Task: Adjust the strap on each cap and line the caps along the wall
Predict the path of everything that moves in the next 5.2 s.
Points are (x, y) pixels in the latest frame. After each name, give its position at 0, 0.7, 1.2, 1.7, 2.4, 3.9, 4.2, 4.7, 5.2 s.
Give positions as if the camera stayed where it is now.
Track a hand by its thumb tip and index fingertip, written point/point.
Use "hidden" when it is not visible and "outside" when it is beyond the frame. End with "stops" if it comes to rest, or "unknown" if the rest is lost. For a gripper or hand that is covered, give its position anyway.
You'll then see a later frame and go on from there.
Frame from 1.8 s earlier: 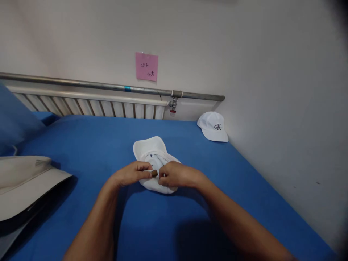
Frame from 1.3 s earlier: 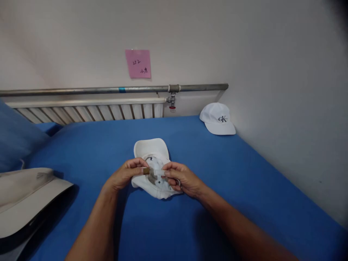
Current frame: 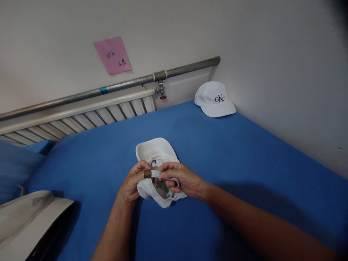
white cap with pony logo: (158, 170) (159, 170) (160, 171) (161, 172) (160, 174) (157, 176) stops
left hand: (150, 171)/(149, 170) (152, 170)/(151, 169) (153, 172)/(153, 170) (154, 178)/(153, 174) (155, 181)/(154, 175) (157, 187)/(159, 181) (156, 184)/(156, 182) (160, 184)/(158, 184) (149, 171)/(155, 175)
right hand: (161, 175)/(162, 171) (160, 173)/(162, 172) (161, 175)/(160, 172) (164, 182)/(162, 172) (163, 182)/(163, 174) (166, 182)/(165, 176) (167, 186)/(165, 176) (162, 185)/(161, 178) (160, 185)/(163, 188)

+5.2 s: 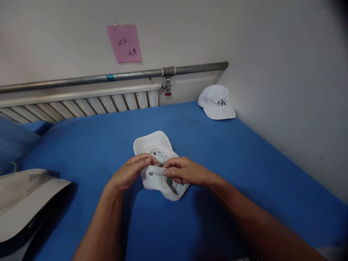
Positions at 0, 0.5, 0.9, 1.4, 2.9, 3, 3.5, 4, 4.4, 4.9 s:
white cap with pony logo: (159, 165) (158, 165) (158, 165) (157, 165) (154, 170) (154, 169) (155, 167) (155, 167) (157, 168) (159, 169)
left hand: (153, 158)/(157, 163) (155, 170)/(151, 167) (152, 172)/(147, 171) (151, 173)/(146, 172) (153, 163)/(154, 159) (154, 163)/(153, 159) (160, 167)/(155, 159) (160, 168)/(156, 160) (160, 169)/(155, 161) (158, 171)/(158, 163)
right hand: (162, 172)/(163, 175) (161, 172)/(167, 173) (161, 175)/(163, 175) (160, 171)/(165, 175) (162, 166)/(161, 168) (162, 165)/(161, 167) (167, 166)/(165, 170) (164, 167)/(161, 162) (165, 169)/(163, 165) (166, 167)/(165, 164)

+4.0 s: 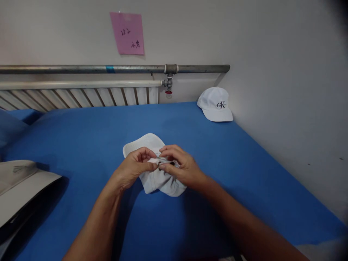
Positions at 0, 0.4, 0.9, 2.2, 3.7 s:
white cap with pony logo: (153, 165) (155, 165) (157, 166) (162, 171) (145, 157)
left hand: (159, 166)/(154, 157) (159, 167)/(154, 159) (156, 168)/(157, 160) (151, 169)/(146, 179) (108, 137)/(119, 132)
right hand: (162, 165)/(160, 160) (163, 166)/(161, 163) (165, 165)/(164, 162) (179, 166)/(181, 163) (175, 153)/(175, 155)

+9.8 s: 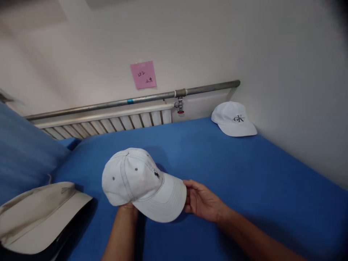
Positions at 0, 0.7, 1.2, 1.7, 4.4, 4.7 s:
white cap with pony logo: (141, 183) (159, 165) (159, 164) (161, 163) (206, 124) (207, 124)
right hand: (181, 180)/(177, 185) (187, 171)/(186, 171) (190, 171)/(185, 169) (194, 171)/(188, 166) (222, 132)/(219, 132) (223, 142)/(226, 139)

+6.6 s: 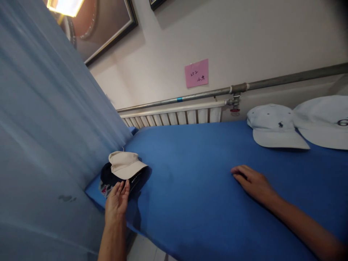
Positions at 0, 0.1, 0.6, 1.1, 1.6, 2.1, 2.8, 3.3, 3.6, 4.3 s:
beige cap: (126, 164) (127, 163) (137, 152) (223, 136) (233, 193) (224, 181) (232, 175) (231, 172) (233, 176) (219, 169)
left hand: (121, 184)/(118, 184) (123, 179)/(121, 179) (144, 159)/(141, 158) (209, 161)/(207, 158) (202, 162)/(200, 157) (217, 186)/(222, 177) (211, 166)/(211, 162) (223, 161)/(224, 160) (220, 152)/(218, 153) (203, 159)/(201, 158)
right hand: (234, 173)/(231, 174) (234, 173)/(230, 174) (235, 173)/(231, 175) (247, 169)/(242, 155) (239, 169)/(240, 165) (241, 165)/(242, 167) (269, 169)/(260, 166) (239, 189)/(234, 194) (252, 172)/(242, 170) (238, 196)/(228, 194)

